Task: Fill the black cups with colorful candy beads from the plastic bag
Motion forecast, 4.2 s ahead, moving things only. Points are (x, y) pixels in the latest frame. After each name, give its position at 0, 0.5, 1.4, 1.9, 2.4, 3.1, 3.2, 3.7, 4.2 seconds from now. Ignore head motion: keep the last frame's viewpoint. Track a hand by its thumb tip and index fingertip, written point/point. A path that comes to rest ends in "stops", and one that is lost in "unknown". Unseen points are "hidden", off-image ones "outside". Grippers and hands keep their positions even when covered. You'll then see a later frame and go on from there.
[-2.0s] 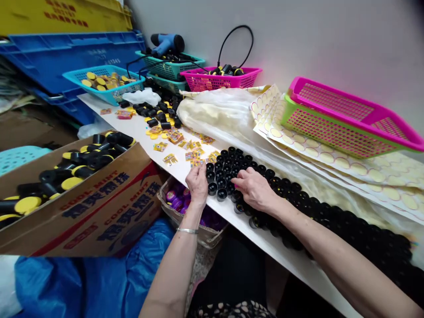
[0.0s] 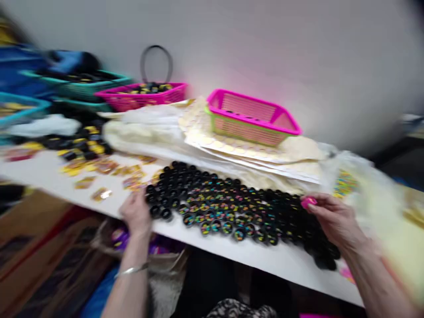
small pink scoop: (308, 203) (180, 197) (194, 189) (344, 204) (341, 196) (221, 184) (214, 177) (200, 174) (199, 163)
right hand: (304, 207)/(305, 197) (180, 202)/(177, 200) (196, 193)/(195, 186) (338, 205)/(336, 203) (336, 195)/(345, 196) (220, 189)/(220, 184) (213, 182)/(212, 178) (200, 174)/(201, 178) (205, 171)/(203, 174)

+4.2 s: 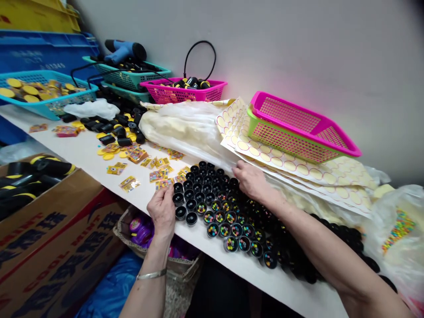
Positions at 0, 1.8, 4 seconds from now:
small pink scoop: (235, 167) (308, 200) (360, 221)
right hand: (241, 177)/(237, 179) (308, 206)/(309, 195) (353, 225)/(357, 216)

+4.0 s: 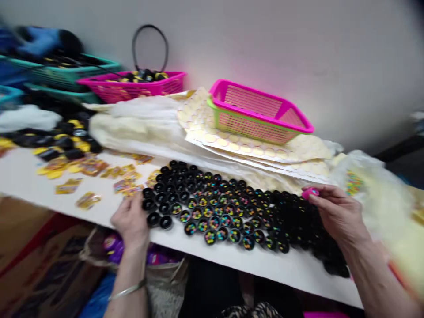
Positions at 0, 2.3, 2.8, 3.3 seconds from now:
small pink scoop: (311, 193) (351, 201) (339, 202) (286, 197)
right hand: (306, 197)/(309, 189) (340, 199)/(344, 196) (334, 202)/(340, 198) (281, 201)/(283, 192)

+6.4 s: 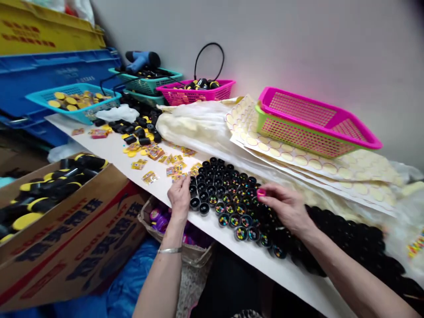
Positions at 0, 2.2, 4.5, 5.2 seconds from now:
small pink scoop: (261, 192) (268, 195) (406, 221) hidden
right hand: (264, 198)/(261, 192) (269, 200)/(269, 191) (389, 222)/(403, 215) (222, 180)/(221, 185)

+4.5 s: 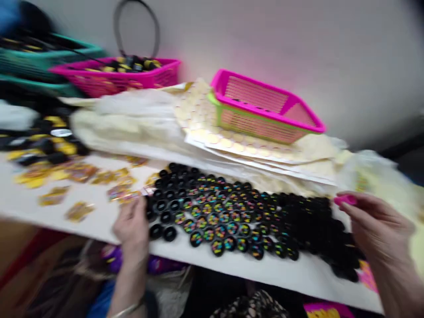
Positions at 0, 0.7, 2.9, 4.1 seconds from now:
small pink scoop: (345, 201) hidden (364, 203) (195, 190)
right hand: (334, 205)/(342, 195) (183, 196)/(183, 202) (356, 208)/(368, 202) (193, 196)/(190, 191)

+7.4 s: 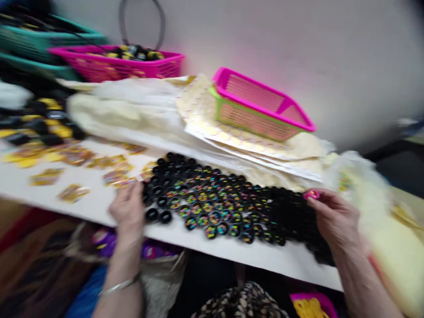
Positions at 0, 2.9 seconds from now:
small pink scoop: (311, 195) (340, 194)
right hand: (308, 200)/(313, 192) (330, 198)/(339, 192)

